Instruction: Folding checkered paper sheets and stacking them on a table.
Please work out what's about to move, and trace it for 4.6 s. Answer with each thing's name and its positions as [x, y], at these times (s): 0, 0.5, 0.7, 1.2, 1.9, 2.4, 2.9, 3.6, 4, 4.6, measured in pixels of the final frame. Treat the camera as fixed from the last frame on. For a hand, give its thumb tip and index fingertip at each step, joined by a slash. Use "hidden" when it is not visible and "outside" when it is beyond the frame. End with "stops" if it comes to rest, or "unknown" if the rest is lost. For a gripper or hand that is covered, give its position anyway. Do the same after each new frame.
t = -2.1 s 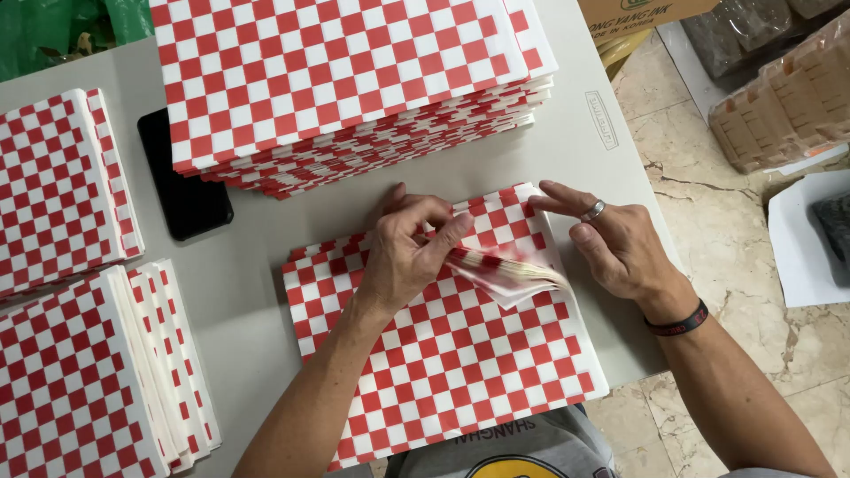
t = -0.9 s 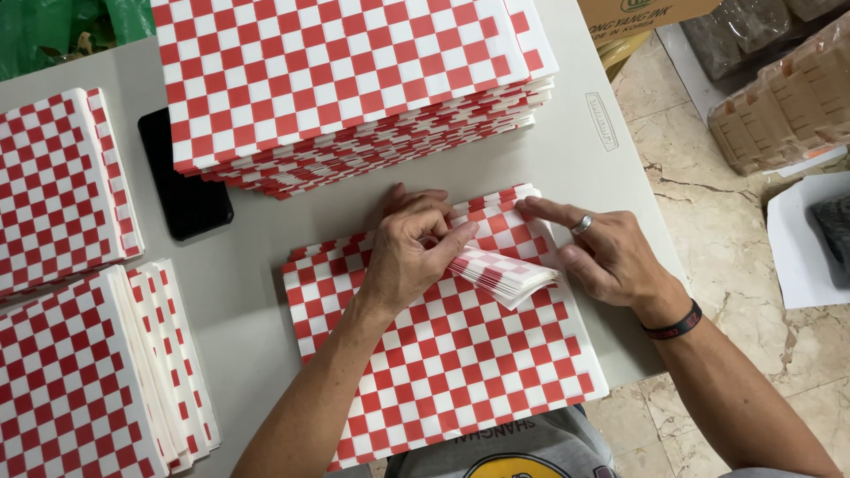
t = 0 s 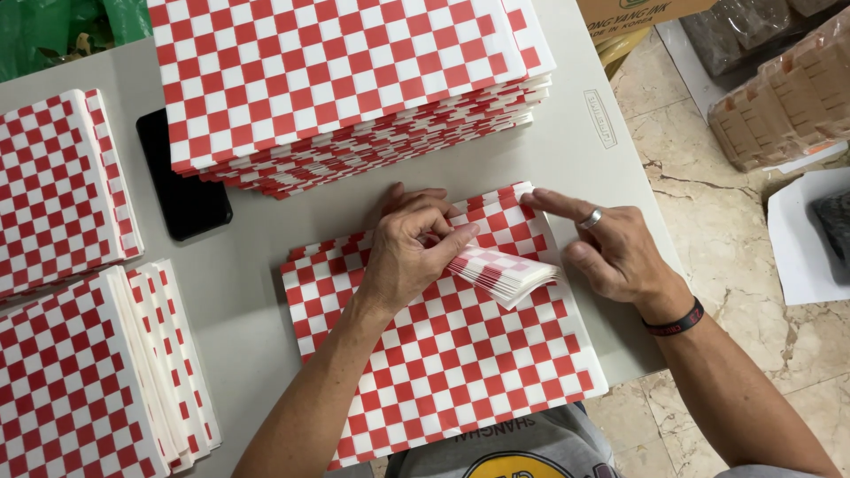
left hand: [474, 235]/[450, 245] [474, 240]/[467, 232] [474, 238]/[469, 231] [469, 241]/[470, 233] [467, 242]/[469, 236] [445, 239]/[458, 238] [472, 234]/[452, 257] [477, 230]/[453, 258] [481, 240]/[454, 237] [480, 232]/[450, 251]
right hand: [573, 245]/[539, 194] [582, 234]/[550, 180] [583, 234]/[550, 182] [584, 233]/[548, 185] [584, 232]/[549, 184] [585, 229]/[548, 184] [562, 227]/[533, 190] [570, 226]/[536, 186] [571, 246]/[534, 193] [555, 244]/[524, 197]

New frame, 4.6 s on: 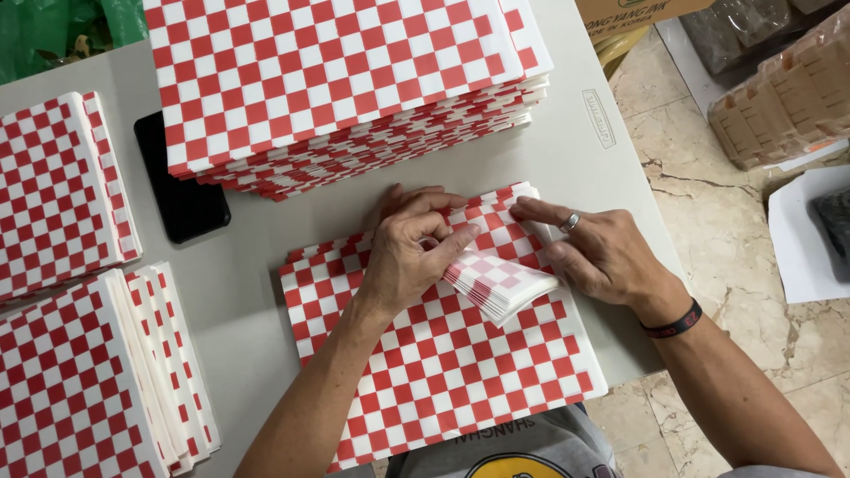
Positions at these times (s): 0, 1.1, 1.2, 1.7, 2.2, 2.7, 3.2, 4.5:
left hand: [477, 233]/[448, 252] [481, 236]/[453, 251] [479, 237]/[458, 241] [477, 235]/[453, 252] [473, 229]/[449, 255] [478, 235]/[449, 251] [474, 228]/[448, 255] [479, 250]/[463, 221]
right hand: [553, 243]/[522, 197] [554, 253]/[518, 204] [567, 244]/[527, 187] [567, 229]/[533, 188] [578, 233]/[541, 186] [557, 256]/[521, 204] [563, 231]/[534, 186] [584, 235]/[549, 182]

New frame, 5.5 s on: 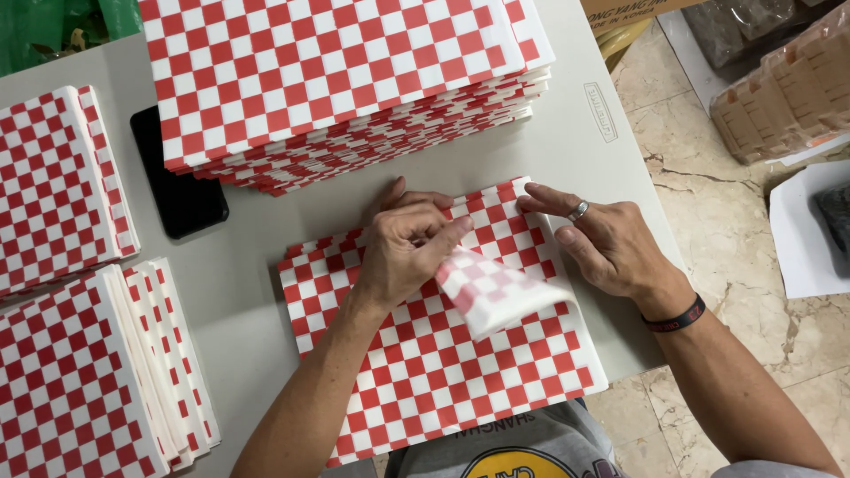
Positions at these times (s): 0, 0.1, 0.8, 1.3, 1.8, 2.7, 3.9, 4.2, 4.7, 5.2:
left hand: [470, 225]/[447, 255] [472, 234]/[448, 246] [466, 216]/[456, 254] [476, 236]/[450, 211] [475, 221]/[454, 243] [473, 222]/[453, 239] [472, 219]/[447, 248] [468, 222]/[446, 225] [473, 220]/[447, 246] [471, 217]/[443, 249]
right hand: [563, 230]/[530, 186] [557, 233]/[525, 189] [566, 228]/[530, 186] [583, 227]/[546, 179] [553, 243]/[519, 197] [567, 237]/[533, 189] [553, 233]/[525, 188] [571, 230]/[540, 183] [555, 239]/[523, 191] [566, 228]/[536, 182]

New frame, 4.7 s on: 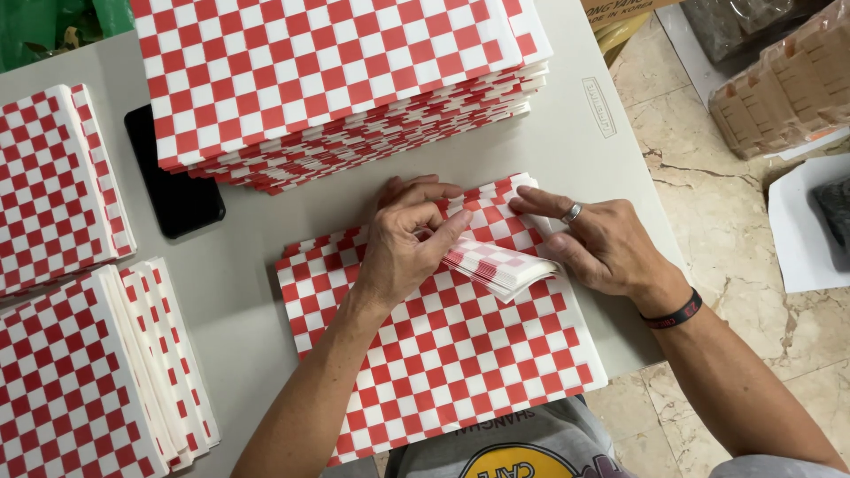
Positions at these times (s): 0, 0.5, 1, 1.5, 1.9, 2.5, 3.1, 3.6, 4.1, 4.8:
left hand: [471, 217]/[445, 244] [469, 214]/[442, 247] [467, 220]/[451, 225] [469, 215]/[443, 246] [468, 216]/[449, 214] [470, 217]/[447, 231] [470, 217]/[443, 242] [469, 219]/[442, 246] [473, 216]/[449, 233] [468, 213]/[447, 241]
right hand: [554, 237]/[521, 188] [565, 225]/[534, 178] [567, 232]/[535, 183] [556, 231]/[526, 184] [572, 226]/[539, 178] [558, 235]/[524, 185] [549, 240]/[517, 191] [561, 225]/[529, 179] [572, 225]/[539, 177] [572, 221]/[540, 175]

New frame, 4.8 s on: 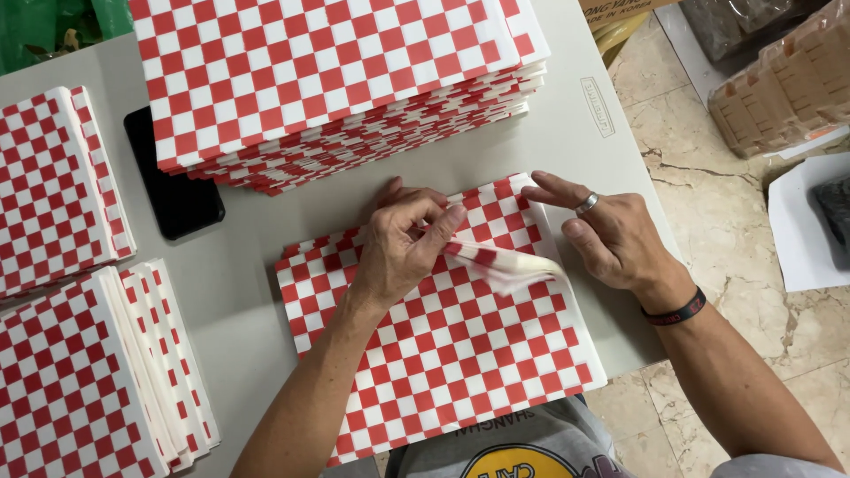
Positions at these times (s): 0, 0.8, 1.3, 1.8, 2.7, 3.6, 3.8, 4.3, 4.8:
bundle of red-and-white checkered paper sheets: [442, 332] [442, 333] [442, 332] [442, 333] [443, 332] [444, 338] [438, 344] [426, 353] [448, 312]
left hand: [467, 212]/[446, 241] [472, 219]/[456, 217] [475, 223]/[445, 245] [474, 220]/[445, 246] [472, 216]/[443, 241] [363, 273]/[300, 192] [270, 371]/[207, 312] [263, 400]/[259, 375] [277, 412]/[265, 376]
right hand: [570, 220]/[538, 174] [571, 224]/[538, 176] [550, 241]/[516, 192] [561, 222]/[531, 177] [555, 238]/[520, 186] [551, 249]/[528, 233] [558, 243]/[548, 236] [558, 275]/[545, 268] [643, 317]/[637, 279]

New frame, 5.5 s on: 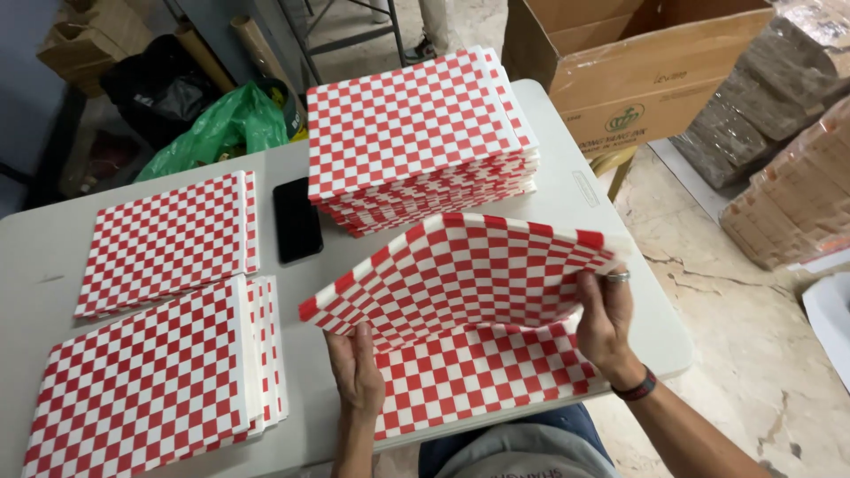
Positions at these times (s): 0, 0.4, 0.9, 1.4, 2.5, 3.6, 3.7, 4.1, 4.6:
bundle of red-and-white checkered paper sheets: [467, 276] [412, 86] [422, 115] [419, 115] [420, 130] stops
left hand: [363, 331]/[346, 300] [310, 117]/[300, 109] [342, 132]/[340, 130] [305, 150]/[311, 139] [428, 273]/[412, 237] [438, 269]/[432, 247] [449, 260]/[447, 249] [453, 253]/[455, 249] [466, 250]/[456, 225]
right hand: [588, 278]/[582, 258] [516, 45]/[514, 38] [499, 81]/[501, 81] [510, 83]/[511, 90] [545, 237]/[541, 221] [496, 401]/[483, 386] [487, 404]/[485, 387] [487, 396]/[487, 379] [522, 324]/[510, 303]

